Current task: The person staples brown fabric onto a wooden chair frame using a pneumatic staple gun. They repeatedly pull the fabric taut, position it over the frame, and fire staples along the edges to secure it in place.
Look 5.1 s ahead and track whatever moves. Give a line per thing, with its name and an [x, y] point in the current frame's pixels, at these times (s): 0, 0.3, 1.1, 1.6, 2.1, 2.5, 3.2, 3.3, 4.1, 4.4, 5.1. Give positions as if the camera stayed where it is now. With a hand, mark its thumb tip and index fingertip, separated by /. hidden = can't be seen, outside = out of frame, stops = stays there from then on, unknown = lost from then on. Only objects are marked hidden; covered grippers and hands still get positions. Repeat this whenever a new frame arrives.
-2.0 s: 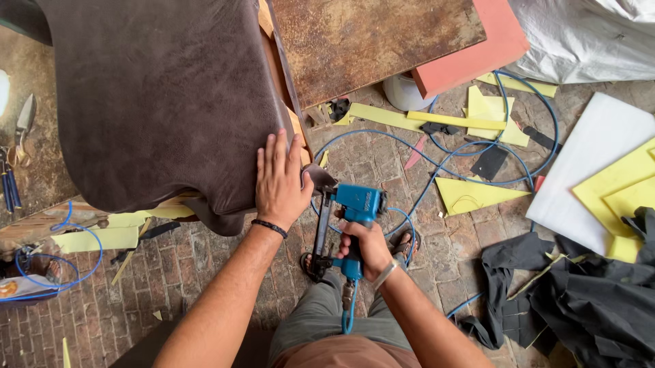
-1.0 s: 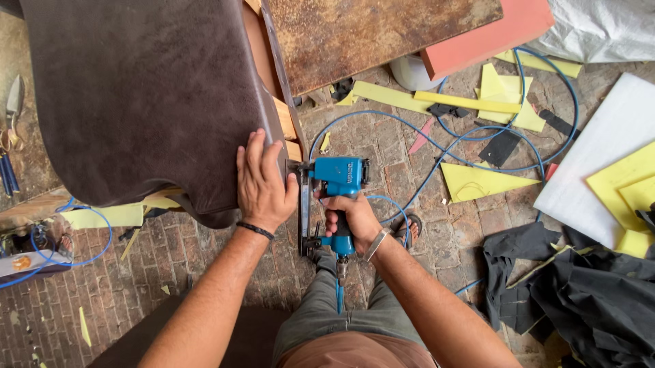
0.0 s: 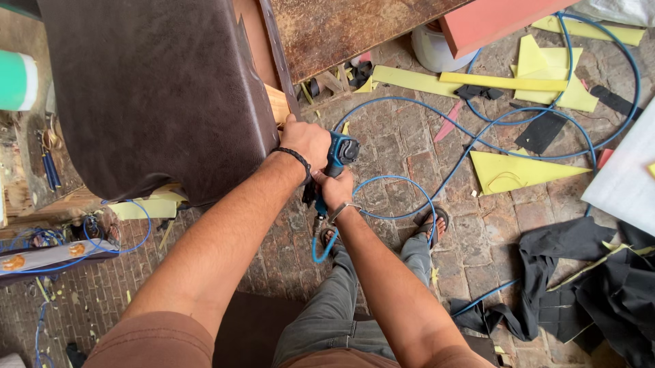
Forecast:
blue pneumatic staple gun: [336, 164] [346, 185] [337, 185] [337, 187] [340, 174] [336, 161] [329, 129] [328, 133] [300, 128] [263, 136] [218, 156]
wooden chair frame covered in brown fabric: [159, 90] [159, 90] [159, 90] [159, 90] [159, 90] [159, 90] [159, 90] [159, 90] [159, 90] [159, 90] [201, 54]
left hand: [314, 158]/[314, 150] [304, 139]/[305, 134] [286, 110]/[296, 107] [238, 110]/[211, 83] [240, 109]/[213, 82] [238, 108]/[212, 80] [231, 110]/[213, 85] [230, 108]/[215, 83] [241, 120]/[234, 92] [204, 147]/[206, 138] [190, 186]/[204, 170]
right hand: [311, 170]/[316, 172] [334, 183]/[337, 187] [327, 187]/[321, 185] [323, 194]/[318, 194] [326, 178]/[318, 178] [325, 163]/[318, 165] [319, 128]/[313, 134] [317, 137]/[310, 141] [294, 166]/[311, 121] [274, 162]/[270, 118] [220, 181]/[192, 163]

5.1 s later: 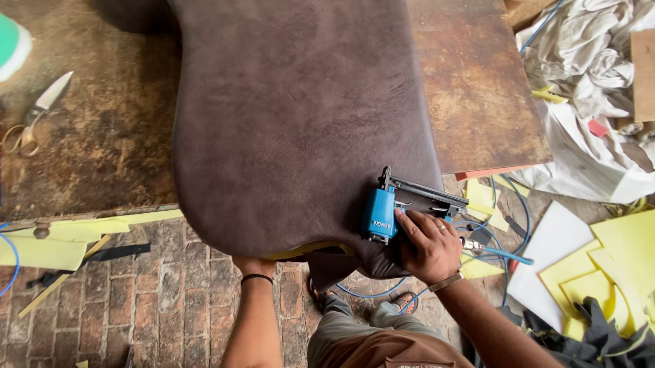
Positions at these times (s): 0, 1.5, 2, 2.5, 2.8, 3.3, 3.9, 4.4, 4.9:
blue pneumatic staple gun: [404, 213] [457, 199] [447, 189] [352, 179] [397, 140] [418, 102] stops
wooden chair frame covered in brown fabric: [302, 118] [379, 96] [341, 58] [247, 41] [234, 20] [275, 35] outside outside [180, 40]
left hand: [232, 238]/[247, 224] [415, 168]/[379, 146] [412, 211]/[328, 151] [95, 105]/[91, 93] [120, 121]/[123, 122] [153, 156]/[113, 149] [150, 196]/[159, 177] [58, 238]/[53, 219] [70, 196]/[83, 193]
right hand: [402, 237]/[397, 211] [445, 207]/[460, 186] [422, 215]/[445, 191] [364, 203]/[361, 170] [400, 159]/[403, 136] outside outside outside outside

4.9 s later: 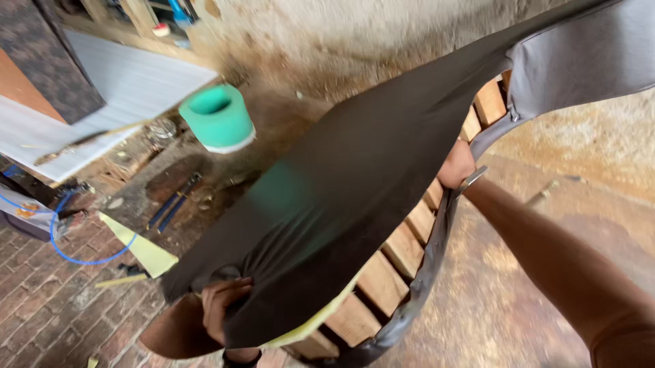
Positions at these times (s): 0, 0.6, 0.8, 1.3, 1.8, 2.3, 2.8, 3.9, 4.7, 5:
wooden chair frame covered in brown fabric: [363, 194] [360, 204] [349, 196] [350, 210] [342, 229] [328, 216] [328, 216] [328, 216] [359, 196] [364, 192]
left hand: [242, 298]/[245, 286] [313, 348]/[319, 311] [323, 351]/[322, 322] [332, 348]/[335, 344] [341, 365]/[339, 366] [369, 309]/[365, 272] [375, 344]/[386, 306] [462, 212]/[464, 189] [469, 226]/[462, 184] [469, 239]/[465, 195]
right hand: [418, 152]/[416, 136] [434, 236]/[438, 217] [426, 280]/[448, 250] [394, 330]/[388, 314] [383, 357]/outside [372, 363]/outside [433, 302]/[426, 308] [458, 260]/[449, 258] [540, 201]/[551, 202] [539, 225]/[539, 246]

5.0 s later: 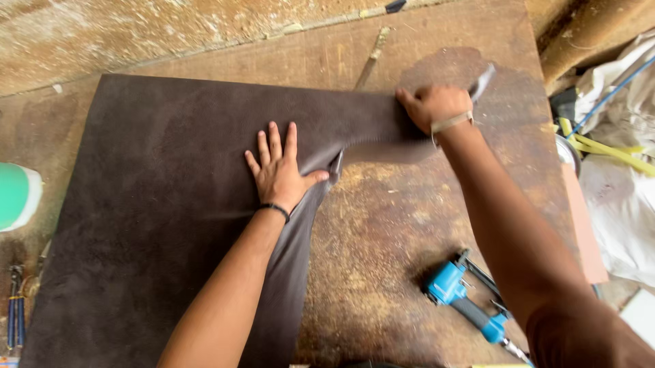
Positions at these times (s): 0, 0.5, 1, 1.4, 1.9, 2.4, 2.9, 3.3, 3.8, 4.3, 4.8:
blue pneumatic staple gun: [468, 296] [468, 296] [356, 236] [357, 239] [357, 239] [357, 239] [357, 239] [357, 239] [350, 232] [340, 226] [344, 217]
left hand: [327, 175]/[290, 123] [328, 186]/[296, 129] [334, 185]/[301, 122] [332, 185]/[301, 125] [326, 190]/[292, 122] [322, 184]/[298, 122] [318, 189]/[302, 121] [324, 185]/[305, 125] [321, 183]/[306, 124] [323, 181]/[311, 125] [323, 182]/[312, 126]
right hand: [398, 92]/[419, 109] [432, 306]/[468, 271] [360, 250]/[371, 229] [340, 179]/[355, 171] [346, 170]/[355, 169] [345, 170]/[355, 170] [337, 187]/[325, 199] [330, 172]/[327, 178] [356, 245]/[357, 222] [349, 231]/[347, 198] [351, 220]/[351, 191]

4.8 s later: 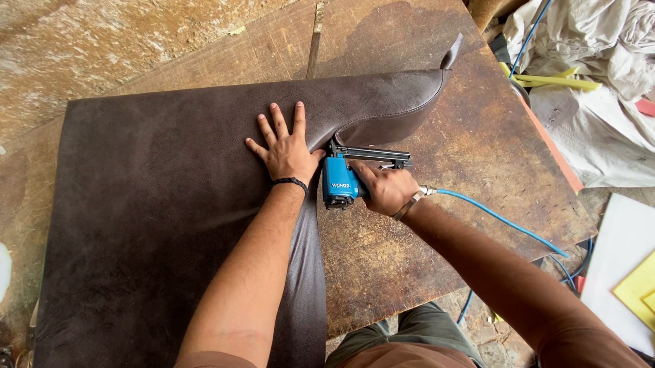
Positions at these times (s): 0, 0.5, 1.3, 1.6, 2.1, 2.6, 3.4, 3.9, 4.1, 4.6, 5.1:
blue pneumatic staple gun: [356, 179] [357, 182] [353, 178] [355, 178] [388, 193] [407, 196] [379, 192] [356, 184] [359, 183] [360, 183] [399, 199]
left hand: [323, 156]/[300, 103] [322, 156]/[300, 102] [322, 154]/[300, 102] [321, 155]/[299, 103] [324, 157]/[297, 103] [324, 174]/[277, 126] [322, 175]/[279, 124] [321, 174]/[278, 124] [320, 174]/[278, 125] [321, 173]/[278, 124] [259, 191]/[239, 167]
right hand: [358, 186]/[352, 157] [358, 188]/[351, 159] [360, 190]/[353, 157] [360, 186]/[357, 160] [377, 212]/[379, 188] [321, 168]/[318, 175] [373, 214]/[385, 190] [346, 192]/[346, 184] [348, 192]/[345, 186] [350, 194]/[353, 194] [336, 232]/[339, 217]

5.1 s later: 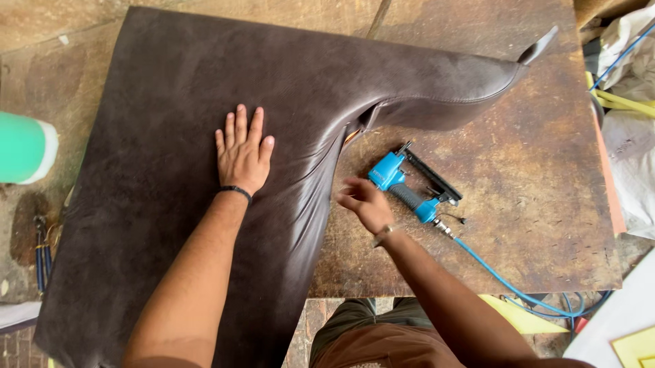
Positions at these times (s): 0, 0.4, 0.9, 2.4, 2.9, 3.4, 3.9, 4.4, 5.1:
blue pneumatic staple gun: [409, 186] [409, 186] [409, 186] [403, 175] [362, 179] [364, 183] [354, 204] [355, 209] [366, 191]
left hand: [271, 140]/[258, 111] [273, 145]/[260, 116] [277, 149]/[264, 120] [312, 182]/[271, 133] [309, 179]/[271, 133] [310, 179]/[272, 134] [309, 183]/[280, 133] stops
right hand: [336, 198]/[344, 186] [320, 183]/[322, 189] [316, 169]/[304, 175] [390, 190]/[402, 160] [344, 179]/[341, 176] [342, 179]/[346, 185] [334, 202]/[337, 207] [337, 206]/[338, 209] [347, 187]/[343, 187]

